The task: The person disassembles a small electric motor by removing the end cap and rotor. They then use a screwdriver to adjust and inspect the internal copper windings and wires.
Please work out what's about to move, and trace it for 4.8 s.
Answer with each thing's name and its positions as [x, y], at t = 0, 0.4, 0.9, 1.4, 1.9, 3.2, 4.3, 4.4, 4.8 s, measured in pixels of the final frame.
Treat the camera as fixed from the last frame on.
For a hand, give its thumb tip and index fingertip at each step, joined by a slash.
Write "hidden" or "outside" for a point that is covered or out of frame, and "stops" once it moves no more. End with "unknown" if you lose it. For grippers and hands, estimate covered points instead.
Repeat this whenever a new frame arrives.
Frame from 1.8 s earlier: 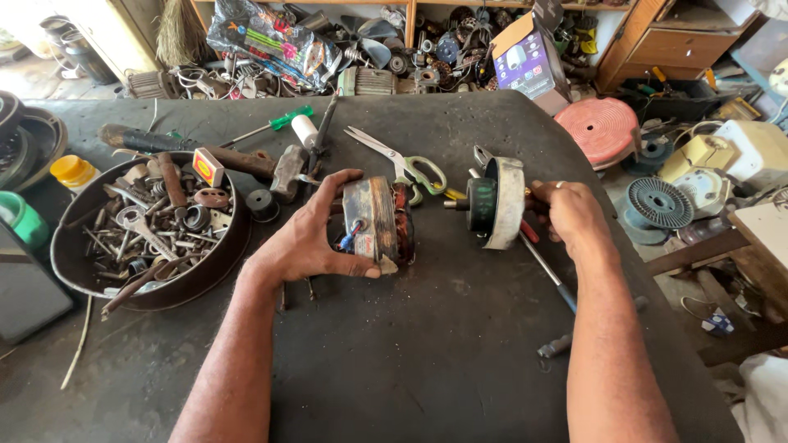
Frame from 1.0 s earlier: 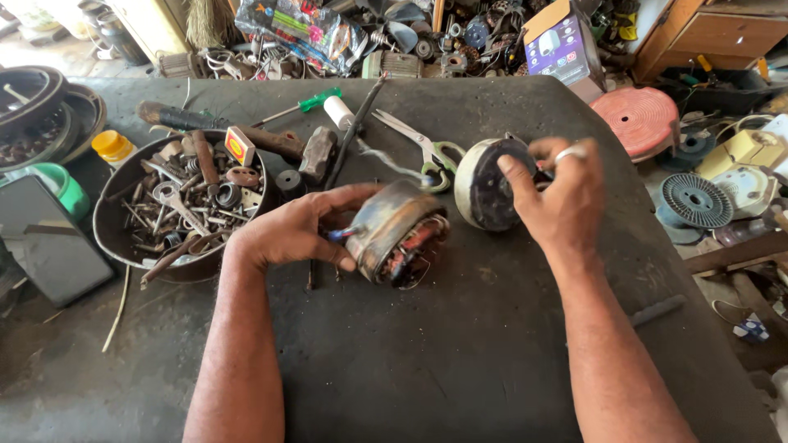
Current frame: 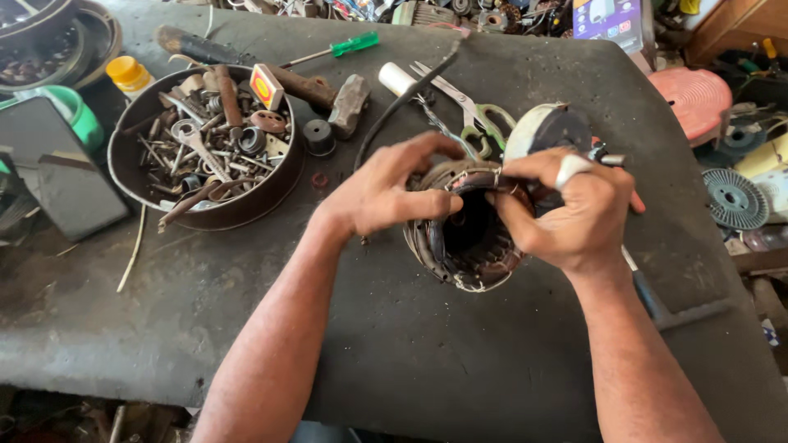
motor stator housing with copper windings and wires: [465, 228] [443, 219] [442, 216] [442, 216] [455, 214] [444, 220] stops
rusty flat metal blade: [228, 96] [228, 96] [228, 96] [228, 96] [228, 96] [228, 96] [263, 45] [301, 66] [486, 166]
left hand: [447, 209]/[457, 153] [419, 182]/[430, 165] [416, 139]/[408, 131] [417, 143]/[410, 133] [445, 252]/[461, 156] [388, 106]/[380, 105] [275, 76]/[270, 61] [351, 98]/[356, 85] [475, 198]/[477, 178]
right hand: [507, 184]/[509, 166] [475, 190]/[480, 170] [476, 264]/[470, 231] [495, 217]/[494, 209] [578, 178]/[582, 171] [517, 242]/[507, 228] [520, 167]/[531, 157] [502, 178]/[518, 151] [491, 178]/[492, 148]

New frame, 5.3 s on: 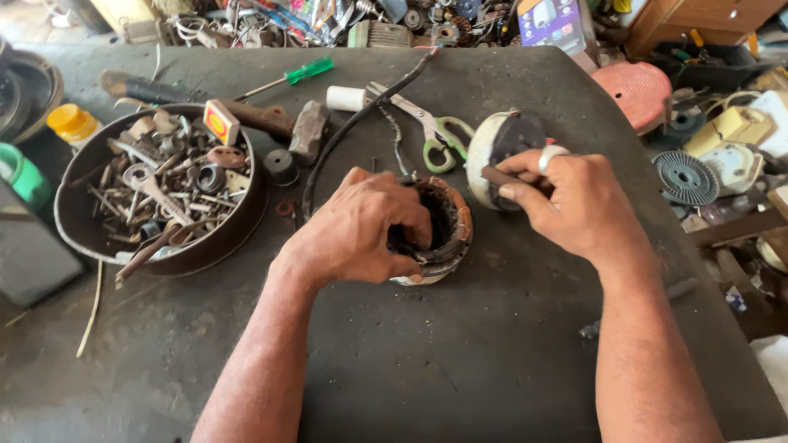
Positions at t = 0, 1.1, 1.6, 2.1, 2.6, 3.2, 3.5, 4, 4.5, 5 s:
motor stator housing with copper windings and wires: [428, 231] [403, 230] [407, 229] [408, 226] [412, 231] [386, 257] [379, 281] [386, 282] [409, 278] [412, 282]
rusty flat metal blade: [502, 180] [432, 254] [446, 245] [463, 236] stops
left hand: [412, 279]/[417, 245] [361, 141]/[363, 125] [290, 109]/[290, 107] [299, 110]/[293, 103] [396, 177]/[391, 171] [375, 193]/[356, 200] [376, 232]/[367, 214] [385, 232]/[366, 219] [420, 233]/[411, 212] [424, 240]/[415, 208]
right hand: [505, 184]/[502, 164] [426, 270]/[422, 239] [428, 244]/[429, 236] [741, 101]/[713, 93] [448, 204]/[460, 191] [416, 299]/[422, 222] [419, 334]/[421, 259] [448, 323]/[440, 242] [483, 302]/[457, 230] [486, 299]/[466, 222]

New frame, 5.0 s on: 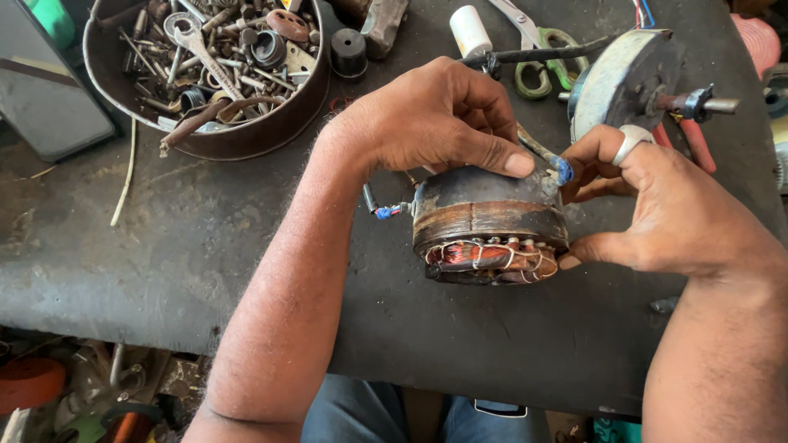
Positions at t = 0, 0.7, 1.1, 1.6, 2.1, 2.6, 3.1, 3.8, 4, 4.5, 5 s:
motor stator housing with copper windings and wires: [490, 225] [495, 227] [488, 230] [471, 204] [480, 187] [461, 186] [455, 190] [468, 182] [483, 166] [461, 161] [462, 157]
left hand: [526, 177]/[511, 137] [504, 172]/[486, 144] [435, 166]/[450, 137] [400, 127]/[403, 99] [472, 107]/[456, 92] [449, 136]/[455, 104] [427, 148]/[443, 108] [461, 117]/[477, 99] [487, 87]/[475, 86] [467, 82]/[449, 84] [463, 79]/[446, 81]
right hand: [563, 260]/[559, 167] [578, 240]/[555, 172] [536, 277]/[521, 144] [509, 208]/[515, 145] [539, 155]/[536, 137] [507, 192]/[525, 125] [475, 213]/[508, 131] [520, 153]/[541, 115] [552, 111]/[552, 104] [485, 205]/[481, 173] [493, 193]/[497, 170]

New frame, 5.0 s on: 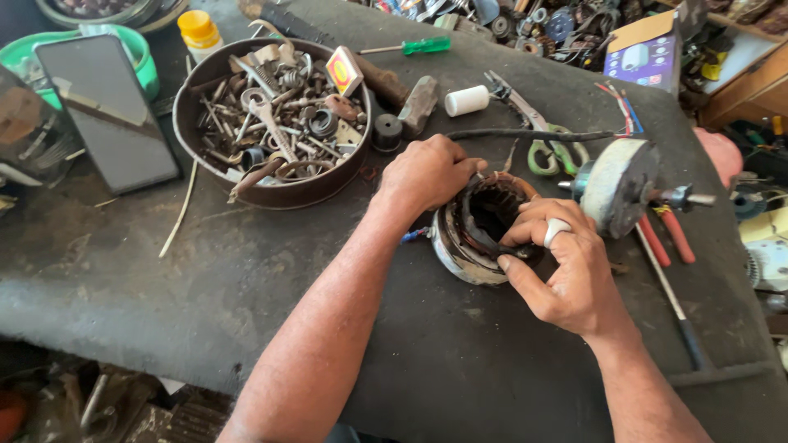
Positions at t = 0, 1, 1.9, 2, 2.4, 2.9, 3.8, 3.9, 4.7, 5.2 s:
motor stator housing with copper windings and wires: [483, 229] [498, 226] [520, 235] [521, 235] [522, 228] [526, 231] [532, 230] stops
rusty flat metal blade: [618, 268] [565, 258] [544, 222] [545, 221] [544, 220] [545, 220] [600, 210] [598, 208] [617, 207] [610, 214]
left hand: [482, 165]/[466, 164] [478, 240]/[483, 202] [545, 197]/[529, 193] [543, 197]/[531, 193] [541, 192]/[536, 188] stops
right hand: [508, 262]/[512, 243] [579, 258]/[572, 239] [545, 227]/[552, 221] [543, 223]/[551, 219] [549, 225]/[558, 229] [550, 223]/[562, 230] [590, 226]/[602, 196] [592, 225]/[597, 191] [610, 218]/[613, 188] [635, 212]/[625, 199]

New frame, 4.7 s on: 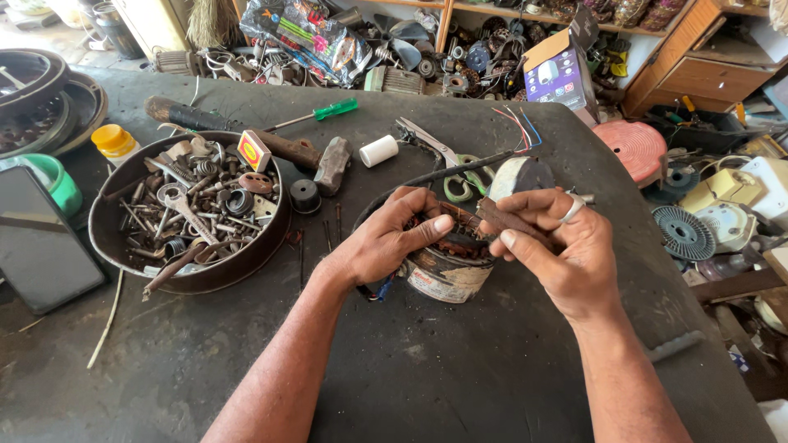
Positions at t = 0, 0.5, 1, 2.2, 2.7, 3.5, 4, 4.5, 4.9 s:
motor stator housing with copper windings and wires: [448, 256] [448, 257] [449, 264] [455, 262] [455, 258] [453, 255] [439, 248] [434, 246] [437, 280]
rusty flat metal blade: [510, 223] [506, 230] [464, 256] [477, 252] [482, 252] [511, 240] [544, 228] [529, 265] [529, 265]
left hand: [445, 219]/[441, 217] [446, 221]/[442, 219] [456, 229]/[449, 220] [463, 224]/[444, 223] [459, 224]/[444, 221] [454, 218]/[436, 227] [427, 203]/[428, 218] [419, 200]/[425, 214] [427, 304]/[421, 270]
right hand: [508, 233]/[504, 206] [526, 225]/[516, 214] [470, 251]/[478, 245] [469, 252]/[489, 254] [473, 248]/[495, 251] [522, 226]/[537, 228] [557, 216]/[579, 214] [525, 231]/[536, 218] [542, 207]/[554, 209]

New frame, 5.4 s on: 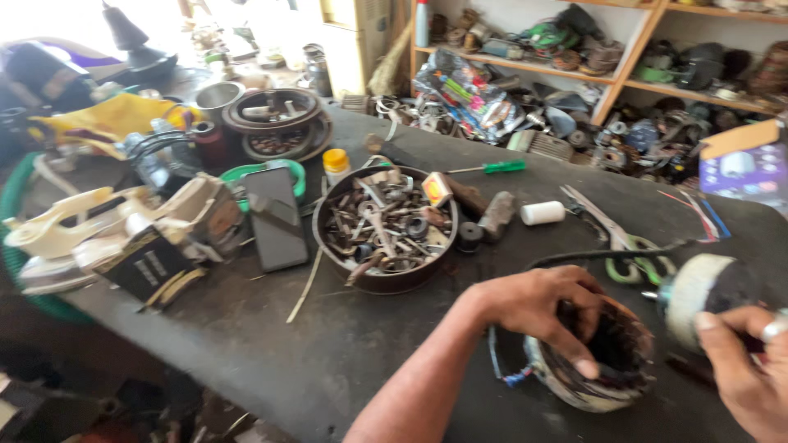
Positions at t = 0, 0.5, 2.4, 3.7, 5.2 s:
green-handled screwdriver: [485, 169] [485, 169] outside [538, 221] [538, 221]
left hand: [585, 372]/[576, 340] [600, 359]/[597, 332] [577, 369]/[579, 336] [576, 373]/[576, 338] [589, 348]/[598, 323]
right hand: [705, 325]/[708, 347] [704, 320]/[700, 349] outside [633, 234]/[614, 236] [739, 272]/[743, 250]

